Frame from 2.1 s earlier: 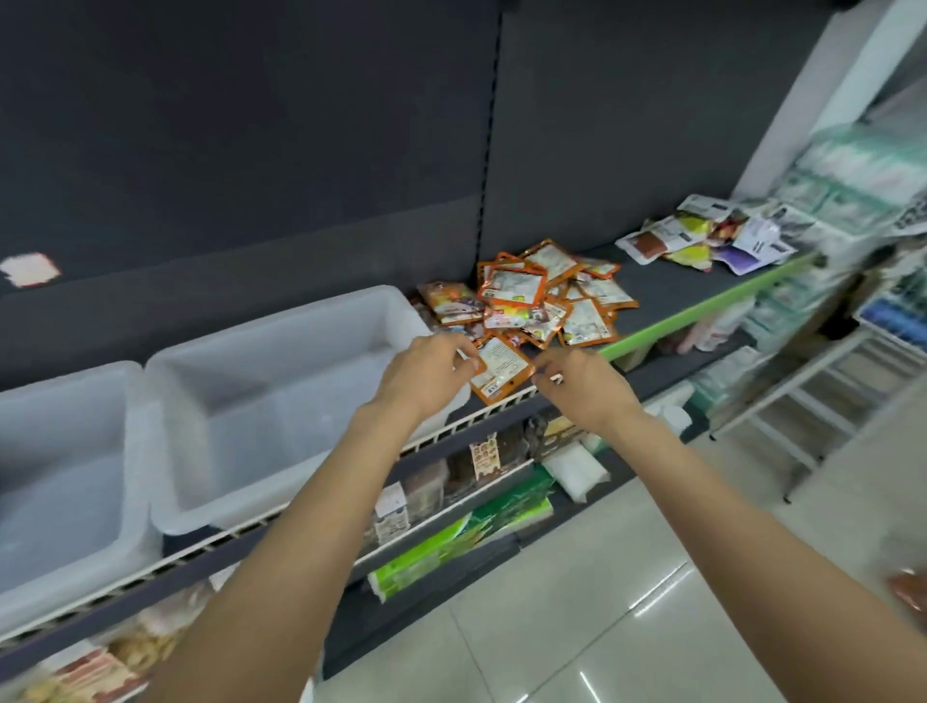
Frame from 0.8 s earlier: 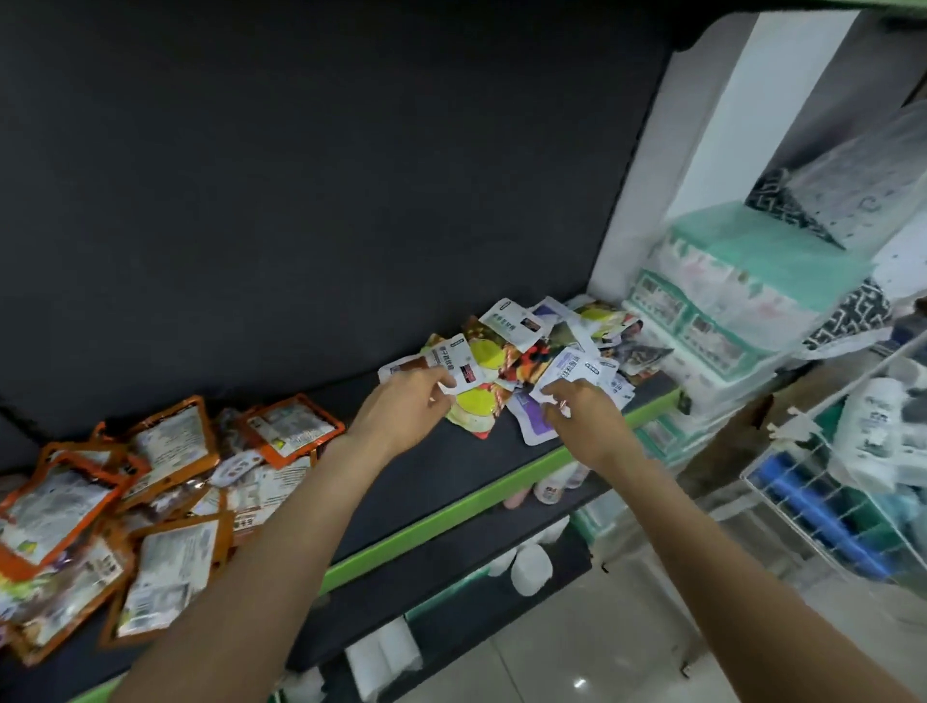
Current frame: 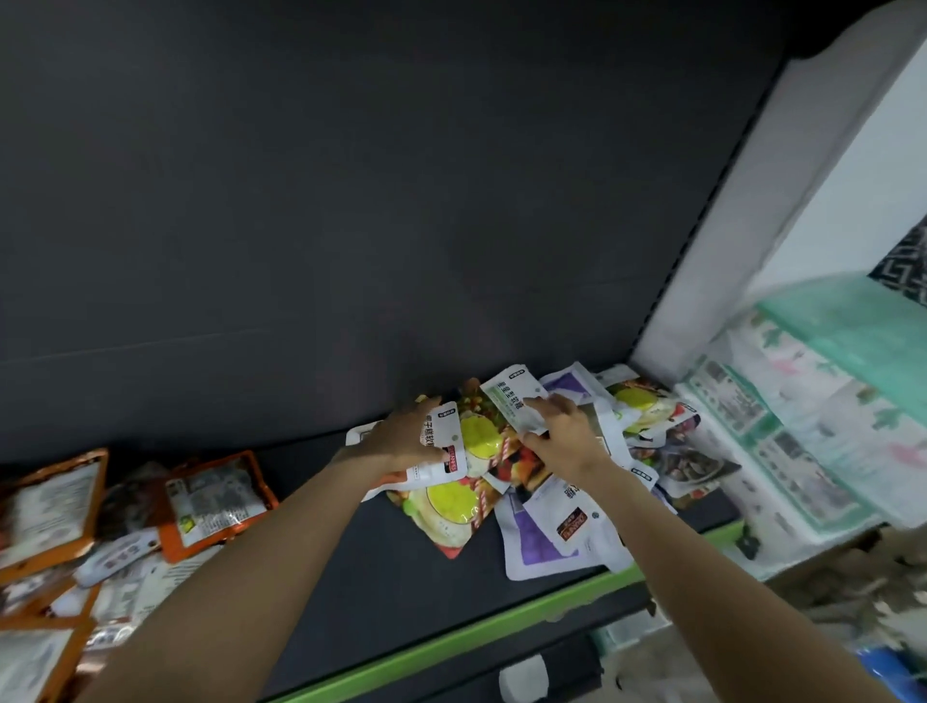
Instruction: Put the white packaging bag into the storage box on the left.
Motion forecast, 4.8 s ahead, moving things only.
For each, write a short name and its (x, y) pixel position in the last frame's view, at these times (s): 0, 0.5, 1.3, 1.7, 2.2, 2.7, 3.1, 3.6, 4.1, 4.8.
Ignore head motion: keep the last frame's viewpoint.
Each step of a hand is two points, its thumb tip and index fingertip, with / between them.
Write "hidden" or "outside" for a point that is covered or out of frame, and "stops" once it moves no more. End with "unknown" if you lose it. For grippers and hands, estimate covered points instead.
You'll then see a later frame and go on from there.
white candy pouch with orange-brown panel: (413, 452) (400, 460) (240, 525) outside hidden hidden hidden hidden hidden hidden
white and green star candy pouch: (495, 415) (485, 419) (371, 474) outside outside outside hidden hidden hidden hidden
left hand: (445, 455)/(436, 397) (444, 409)/(444, 407) (152, 469)/(149, 485) outside unknown
right hand: (521, 433)/(524, 400) (524, 401)/(525, 395) (379, 419)/(371, 419) outside outside unknown

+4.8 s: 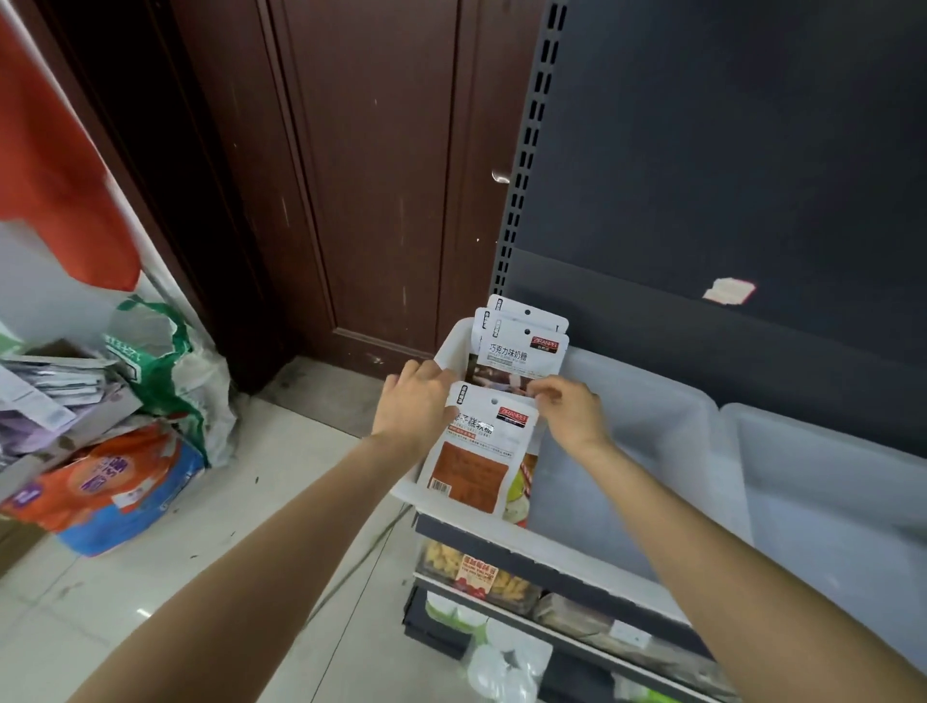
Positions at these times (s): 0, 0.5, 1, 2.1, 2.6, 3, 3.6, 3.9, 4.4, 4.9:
left hand: (453, 398)/(454, 367) (506, 405)/(518, 383) (859, 589)/(857, 546) outside outside outside outside outside outside outside
right hand: (542, 392)/(527, 386) (602, 424)/(592, 408) outside outside outside outside outside outside outside outside

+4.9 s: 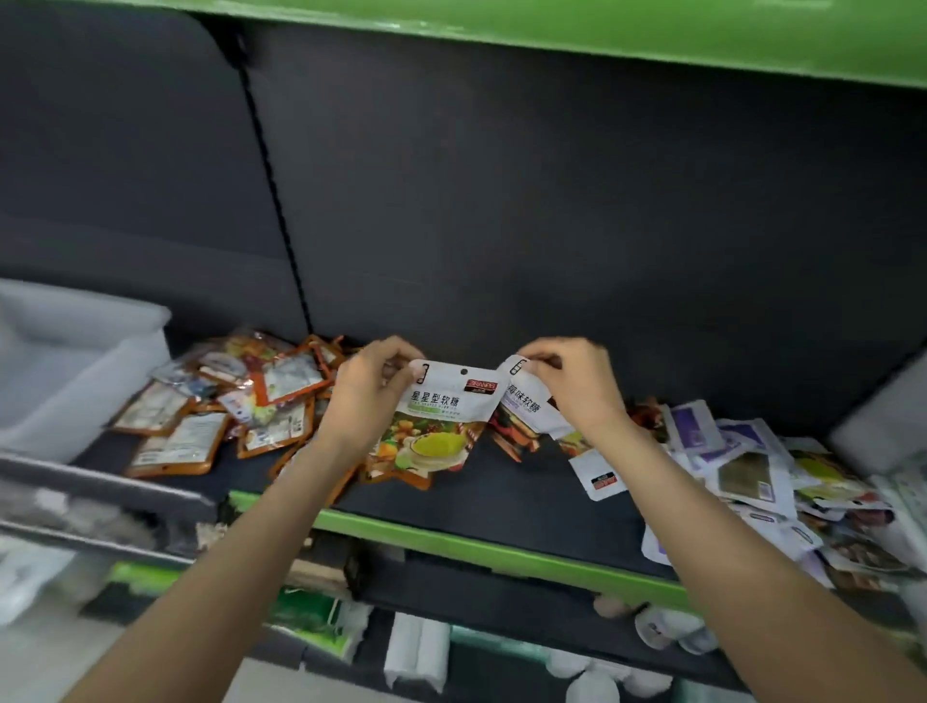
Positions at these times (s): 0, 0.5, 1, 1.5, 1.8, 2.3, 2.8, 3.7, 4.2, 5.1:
white and green star candy pouch: (433, 422) (55, 445) outside outside outside outside outside outside stops
white and purple berry candy pouch: (527, 410) (222, 419) (20, 342) outside outside outside outside outside stops
left hand: (419, 362)/(424, 367) outside outside outside outside outside outside outside outside (78, 387)/(109, 384)
right hand: (528, 363)/(516, 359) (162, 362)/(149, 357) outside outside outside outside outside outside outside (108, 436)/(159, 428)

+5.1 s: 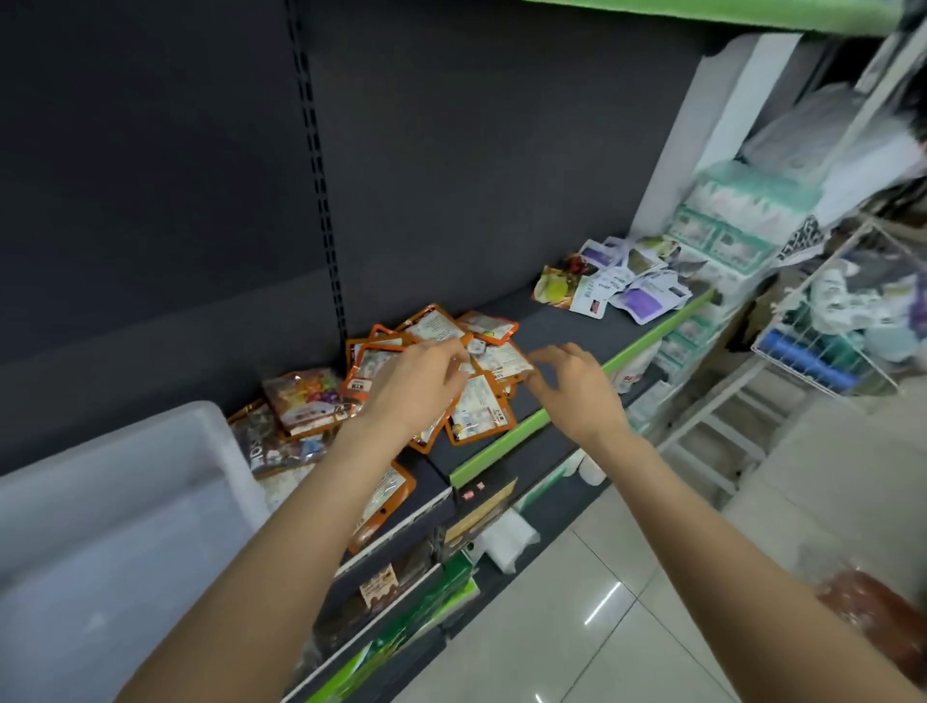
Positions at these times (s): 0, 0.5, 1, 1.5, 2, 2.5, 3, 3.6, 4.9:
white and green star candy pouch: (569, 291) (569, 291) (569, 291) (569, 291) (567, 289) (563, 289) (567, 280) (466, 375) outside
white and purple berry candy pouch: (591, 274) (591, 274) (591, 274) (591, 274) (590, 280) (596, 266) (596, 266) (494, 336) outside
left hand: (465, 365)/(467, 356) (605, 297)/(602, 295) (640, 271)/(636, 270) (619, 303)/(594, 275) (589, 293)/(583, 297) (569, 253)/(567, 254) (581, 245)/(584, 249) (465, 342)/(477, 345) unknown
right hand: (530, 369)/(532, 353) (655, 301)/(649, 294) (686, 274)/(676, 269) (644, 274)/(634, 255) (620, 288)/(607, 268) (624, 242)/(619, 244) (615, 231)/(613, 233) (511, 279)/(506, 285) outside

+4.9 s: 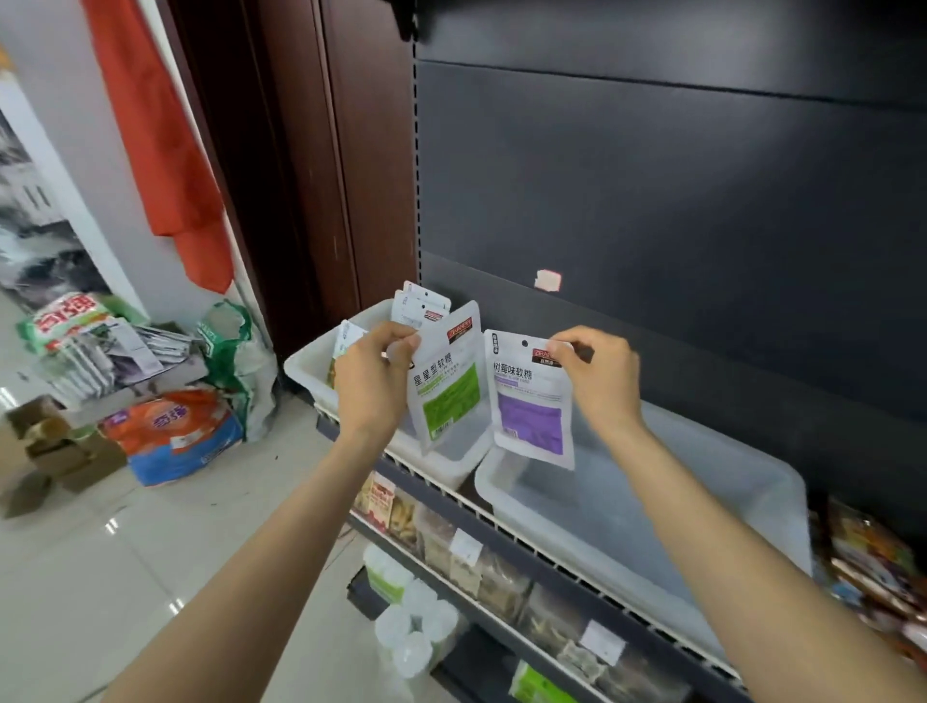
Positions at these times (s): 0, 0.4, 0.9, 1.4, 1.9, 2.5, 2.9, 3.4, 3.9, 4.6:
white and green star candy pouch: (446, 377) (314, 325) (316, 321) (322, 348) (300, 348) (306, 342) (316, 341) stops
white and purple berry candy pouch: (530, 399) (415, 362) (391, 336) (362, 318) (353, 332) (381, 342) (431, 354) (441, 343) (412, 321) (390, 329)
left hand: (407, 334)/(420, 342) (288, 293)/(299, 298) (309, 284)/(314, 290) (322, 317)/(337, 314) (311, 315)/(329, 316) (319, 315)/(337, 312) (383, 318)/(400, 300) (413, 334)/(428, 295) (396, 296)/(411, 290) (499, 436)/(513, 436)
right hand: (553, 343)/(546, 350) (431, 306)/(424, 312) (404, 289)/(400, 295) (381, 278)/(373, 281) (383, 287)/(376, 292) (416, 306)/(412, 309) (476, 327)/(470, 330) (484, 329)/(486, 328) (445, 319)/(452, 311) (551, 497)/(568, 487)

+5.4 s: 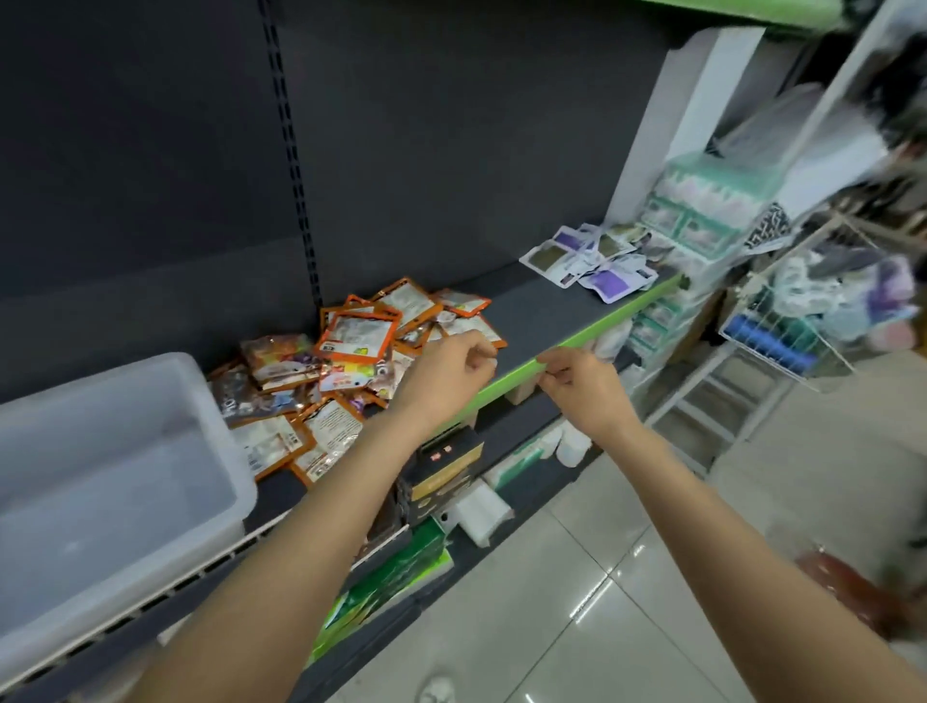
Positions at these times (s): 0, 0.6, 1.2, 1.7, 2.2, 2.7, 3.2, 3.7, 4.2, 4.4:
white and brown chocolate candy pouch: (553, 261) (553, 261) (553, 261) (562, 265) (560, 253) (548, 264) (542, 265) (561, 262) (526, 303) (475, 334)
white and purple berry candy pouch: (572, 241) (572, 241) (572, 241) (572, 241) (572, 241) (565, 255) (576, 244) (575, 243) (538, 265) (491, 288)
left hand: (490, 359)/(495, 353) (626, 267)/(626, 266) (617, 260)/(613, 254) (586, 276)/(574, 265) (576, 238)/(572, 241) (563, 240)/(558, 243) (558, 239)/(553, 240) (580, 224)/(577, 226) (544, 264)/(542, 262) (490, 298)/(488, 295)
right hand: (541, 376)/(536, 358) (659, 290)/(653, 283) (664, 248)/(656, 241) (633, 249)/(623, 229) (587, 254)/(573, 238) (568, 268)/(558, 261) (586, 253)/(581, 247) (594, 196)/(590, 201) (561, 209)/(561, 217) (521, 232)/(516, 241)

